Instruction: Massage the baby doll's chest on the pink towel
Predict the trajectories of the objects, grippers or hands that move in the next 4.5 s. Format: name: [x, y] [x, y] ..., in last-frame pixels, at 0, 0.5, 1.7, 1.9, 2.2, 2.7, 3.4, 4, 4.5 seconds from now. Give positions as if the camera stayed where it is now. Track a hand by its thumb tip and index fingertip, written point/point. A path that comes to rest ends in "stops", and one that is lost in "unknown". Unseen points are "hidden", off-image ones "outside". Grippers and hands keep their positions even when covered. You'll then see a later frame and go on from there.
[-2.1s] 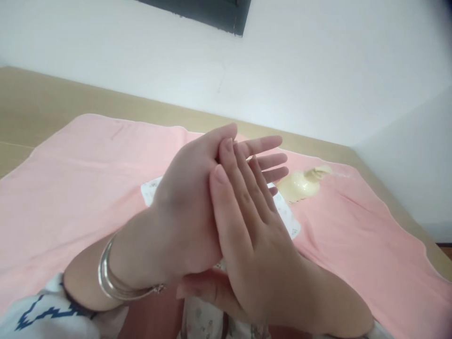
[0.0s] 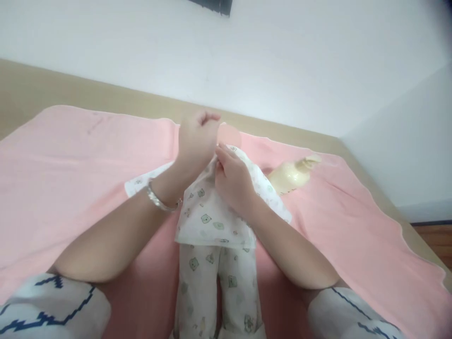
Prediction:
left hand: [211, 127]/[220, 124] [207, 151]/[214, 152] [204, 157]/[212, 157] [204, 158]/[212, 157] [204, 158]/[212, 158] [204, 158]/[212, 158] [215, 179]/[213, 172] [218, 159]/[213, 164] [215, 182]/[221, 178]
right hand: [223, 166]/[206, 149] [221, 166]/[210, 156] [212, 192]/[214, 166] [208, 201]/[209, 173] [212, 190]/[209, 165] [216, 185]/[222, 161] [224, 172]/[233, 153] [225, 182]/[231, 167] [226, 168]/[231, 162]

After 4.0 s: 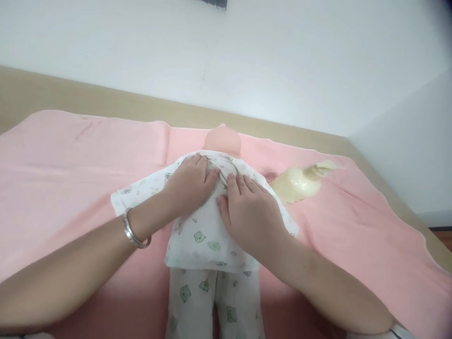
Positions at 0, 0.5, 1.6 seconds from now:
left hand: [215, 166]/[210, 171] [211, 193]/[219, 186] [215, 171]/[208, 159]
right hand: [223, 194]/[230, 175] [225, 176]/[230, 168] [224, 179]/[230, 159]

